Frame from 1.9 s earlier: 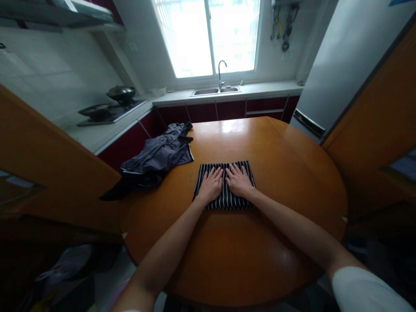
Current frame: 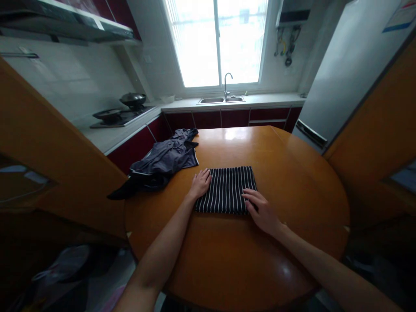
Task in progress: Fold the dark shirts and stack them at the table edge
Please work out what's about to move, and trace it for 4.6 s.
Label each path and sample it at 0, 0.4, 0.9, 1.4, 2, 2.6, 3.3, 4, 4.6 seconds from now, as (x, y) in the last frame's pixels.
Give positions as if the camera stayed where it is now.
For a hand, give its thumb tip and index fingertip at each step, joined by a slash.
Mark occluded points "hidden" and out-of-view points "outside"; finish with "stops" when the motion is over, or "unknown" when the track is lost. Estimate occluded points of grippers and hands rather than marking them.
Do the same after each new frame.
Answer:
black-and-white striped folded shirt: (226, 190) (226, 190) (227, 190) (226, 190) (262, 177) (293, 155) (298, 156) stops
left hand: (211, 176)/(211, 171) (203, 172)/(205, 169) (201, 174)/(203, 172) unknown
right hand: (247, 202)/(241, 196) (263, 184)/(260, 183) (254, 179)/(255, 182) (253, 182)/(254, 181) (285, 168)/(284, 163) (307, 148)/(309, 147) (252, 174)/(254, 166) (238, 180)/(237, 174) (238, 181)/(237, 175)

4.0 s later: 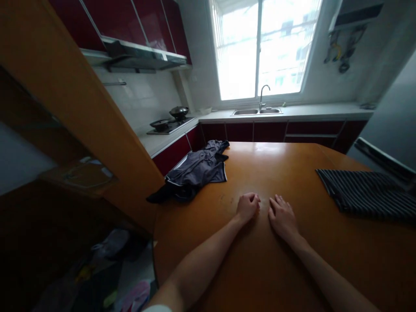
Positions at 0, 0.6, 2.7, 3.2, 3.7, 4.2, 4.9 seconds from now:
gray polo shirt with black collar: (200, 166) (200, 166) hidden (266, 186) (264, 186) (264, 185) (263, 190)
right hand: (271, 208)/(270, 200) (271, 209)/(270, 200) (272, 207)/(269, 199) (309, 192)/(303, 188) (295, 193)/(289, 192) (296, 193)/(289, 193) (297, 198)/(290, 197)

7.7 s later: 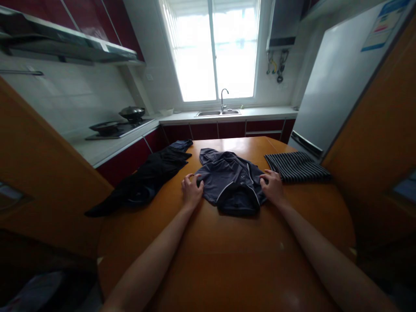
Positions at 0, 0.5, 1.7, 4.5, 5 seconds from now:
gray polo shirt with black collar: (231, 178) (230, 177) (219, 188) (220, 188) (221, 184)
left hand: (202, 181)/(201, 175) (200, 180)/(202, 176) (196, 235)/(201, 226) (201, 152)/(201, 152) (200, 168)/(202, 164)
right hand: (262, 179)/(260, 178) (257, 184)/(254, 181) (243, 224)/(239, 225) (249, 152)/(250, 147) (245, 159)/(244, 155)

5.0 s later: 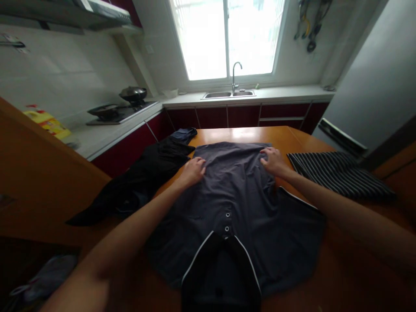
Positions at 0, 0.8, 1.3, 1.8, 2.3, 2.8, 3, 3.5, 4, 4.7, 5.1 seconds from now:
gray polo shirt with black collar: (231, 195) (236, 220) (247, 240) (241, 219) (240, 209) (240, 209) (240, 209) (240, 209) (240, 209) (239, 203) (240, 206)
left hand: (204, 168)/(207, 162) outside (199, 172)/(196, 169) (208, 152)/(207, 148) (221, 157)/(218, 151) (228, 156)/(227, 149) (233, 159)/(231, 153) (241, 180)/(243, 167) (243, 220)/(249, 201) (214, 262)/(224, 238) (251, 208)/(254, 192)
right hand: (262, 158)/(260, 153) (348, 296)/(353, 309) (288, 188)/(282, 187) (266, 164)/(270, 158) (261, 158)/(264, 152) (251, 157)/(254, 150) (244, 162)/(246, 154) (248, 169)/(245, 161) (265, 209)/(256, 193) (340, 237)/(339, 223) (255, 207)/(252, 190)

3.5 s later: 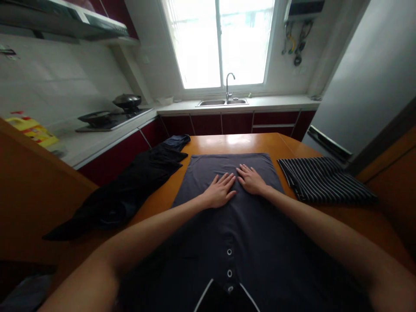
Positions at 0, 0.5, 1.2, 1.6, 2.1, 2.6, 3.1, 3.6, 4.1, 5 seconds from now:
left hand: (232, 187)/(235, 174) (233, 228)/(239, 208) (202, 275)/(213, 248) (242, 215)/(244, 199) (228, 188)/(229, 177) (231, 173)/(232, 164) (226, 165)/(227, 157) (196, 163)/(193, 158) (149, 250)/(150, 240) (140, 248)/(139, 245)
right hand: (239, 175)/(237, 167) (255, 216)/(247, 200) (328, 242)/(327, 228) (246, 214)/(243, 196) (232, 193)/(232, 181) (235, 172)/(235, 163) (245, 161)/(248, 154) (249, 163)/(251, 156) (213, 231)/(211, 215) (212, 235)/(210, 220)

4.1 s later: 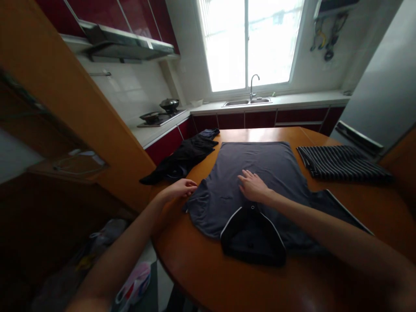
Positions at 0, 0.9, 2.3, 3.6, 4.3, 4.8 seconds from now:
gray polo shirt with black collar: (256, 182) (255, 182) (254, 182) (256, 191) (254, 182) (254, 182)
left hand: (199, 190)/(197, 189) (192, 192)/(191, 191) (220, 211)/(227, 199) (232, 248)/(240, 243) (262, 202)/(268, 192) (262, 203)/(268, 193)
right hand: (240, 186)/(238, 179) (238, 191)/(236, 183) (256, 197)/(252, 186) (281, 264)/(274, 263) (272, 193)/(272, 181) (270, 191)/(272, 181)

